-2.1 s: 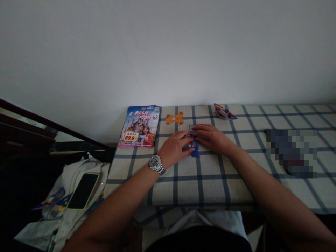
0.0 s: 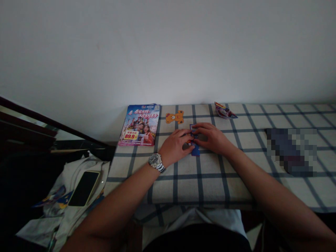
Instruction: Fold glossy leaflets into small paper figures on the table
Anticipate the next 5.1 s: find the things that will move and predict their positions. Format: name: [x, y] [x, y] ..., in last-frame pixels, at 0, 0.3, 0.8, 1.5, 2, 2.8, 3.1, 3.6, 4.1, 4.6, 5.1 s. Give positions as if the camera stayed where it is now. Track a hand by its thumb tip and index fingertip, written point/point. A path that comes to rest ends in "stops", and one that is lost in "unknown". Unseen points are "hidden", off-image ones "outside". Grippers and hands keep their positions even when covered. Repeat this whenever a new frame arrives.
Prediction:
right hand: [195, 140]/[193, 135] [195, 140]/[193, 136] [195, 140]/[193, 136] [195, 140]/[193, 136] [195, 140]/[193, 136] [195, 140]/[193, 135] [195, 140]/[193, 136] [195, 140]/[193, 136] [198, 132]/[195, 130] [198, 130]/[197, 130] [198, 130]/[198, 131]

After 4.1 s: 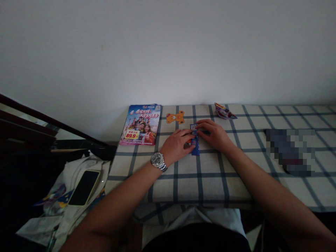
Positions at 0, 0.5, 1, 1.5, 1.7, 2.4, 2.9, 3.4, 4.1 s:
right hand: [198, 132]/[195, 130] [198, 130]/[198, 131] [198, 130]/[198, 131] [198, 130]/[198, 130] [198, 130]/[196, 129] [198, 128]/[197, 128] [198, 123]/[197, 124] [198, 126]/[197, 127] [198, 129]/[197, 129]

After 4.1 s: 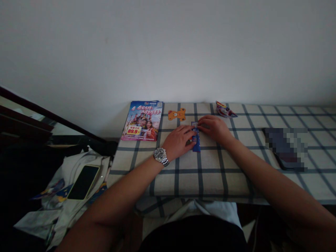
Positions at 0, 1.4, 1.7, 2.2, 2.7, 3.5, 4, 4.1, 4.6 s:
right hand: [198, 126]/[197, 126] [199, 134]/[197, 132] [200, 137]/[197, 133] [201, 143]/[197, 135] [201, 150]/[197, 137] [206, 158]/[199, 150] [207, 161]/[199, 153] [207, 161]/[199, 153] [207, 157]/[199, 148]

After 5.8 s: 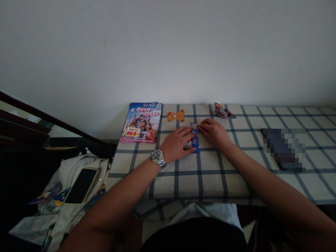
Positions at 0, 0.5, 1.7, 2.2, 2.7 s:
right hand: [199, 128]/[197, 128] [199, 123]/[198, 123] [199, 124]/[199, 124] [198, 129]/[197, 128] [199, 136]/[195, 131]

